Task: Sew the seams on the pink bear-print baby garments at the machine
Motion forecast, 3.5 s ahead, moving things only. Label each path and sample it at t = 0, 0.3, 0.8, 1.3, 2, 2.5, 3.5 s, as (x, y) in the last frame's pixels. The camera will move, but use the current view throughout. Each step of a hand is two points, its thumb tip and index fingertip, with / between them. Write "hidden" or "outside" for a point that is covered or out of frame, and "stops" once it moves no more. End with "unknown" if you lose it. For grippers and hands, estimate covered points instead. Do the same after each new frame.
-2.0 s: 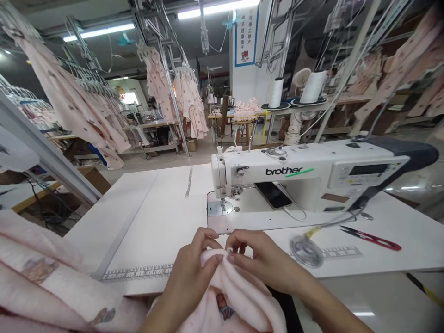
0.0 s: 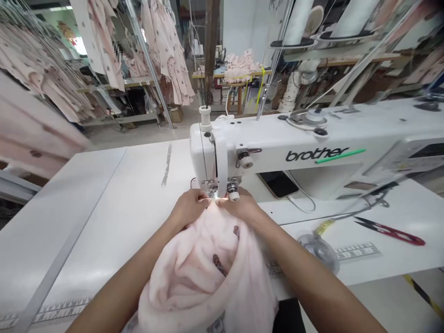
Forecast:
pink bear-print baby garment: (208, 273) (211, 269) (213, 252) (212, 265) (211, 272) (213, 274) (211, 268)
left hand: (208, 200)/(207, 205) (206, 198)/(208, 202) (205, 196)/(207, 200) (205, 195)/(208, 198) (204, 192)/(207, 192) (204, 193)/(207, 189) (204, 195)/(207, 195)
right hand: (219, 200)/(223, 202) (222, 201)/(224, 202) (224, 199)/(224, 202) (224, 194)/(225, 199) (224, 191)/(225, 195) (221, 193)/(224, 196) (227, 192)/(227, 193)

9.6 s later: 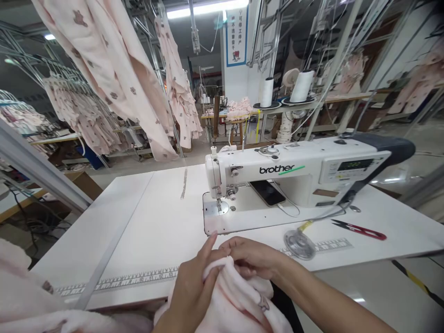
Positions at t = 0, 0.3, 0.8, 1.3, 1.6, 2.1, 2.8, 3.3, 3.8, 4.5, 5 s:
pink bear-print baby garment: (232, 303) (216, 301) (222, 287) (222, 264) (223, 258) (222, 254) (221, 258) (222, 263) (223, 261) (222, 249) (222, 251)
left hand: (213, 265)/(212, 237) (205, 253)/(203, 237) (217, 234)/(219, 232) (215, 211)/(217, 213) (216, 206)/(217, 209) (214, 206)/(216, 208) (214, 204)/(217, 207) (214, 202)/(217, 203) (214, 201)/(216, 202) (211, 203)/(214, 204) (212, 204)/(215, 206)
right hand: (223, 260)/(228, 263) (222, 258)/(222, 259) (226, 235)/(230, 242) (225, 212)/(227, 212) (226, 207)/(229, 209) (227, 206)/(229, 208) (229, 204)/(230, 207) (229, 202)/(229, 204) (230, 203)/(230, 206) (230, 200)/(230, 206) (232, 200)/(231, 203)

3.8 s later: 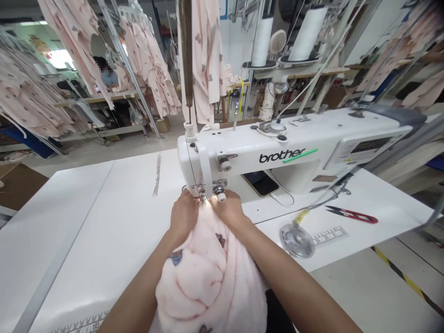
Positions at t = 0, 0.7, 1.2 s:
pink bear-print baby garment: (210, 273) (208, 258) (209, 261)

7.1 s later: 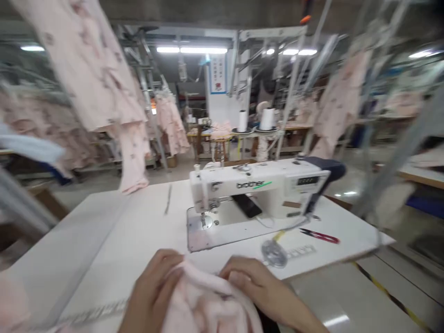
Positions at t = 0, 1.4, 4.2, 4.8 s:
pink bear-print baby garment: (208, 303) (195, 288) (207, 283) (205, 273)
left hand: (182, 272)/(186, 264) (191, 267)/(194, 249) unknown
right hand: (223, 268)/(216, 279) (202, 265)/(200, 279) (213, 220)/(213, 222) (218, 214)/(216, 220)

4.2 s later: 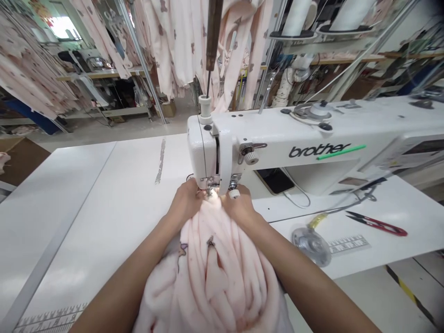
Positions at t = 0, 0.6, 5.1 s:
right hand: (222, 193)/(221, 196) (231, 189)/(227, 196) unknown

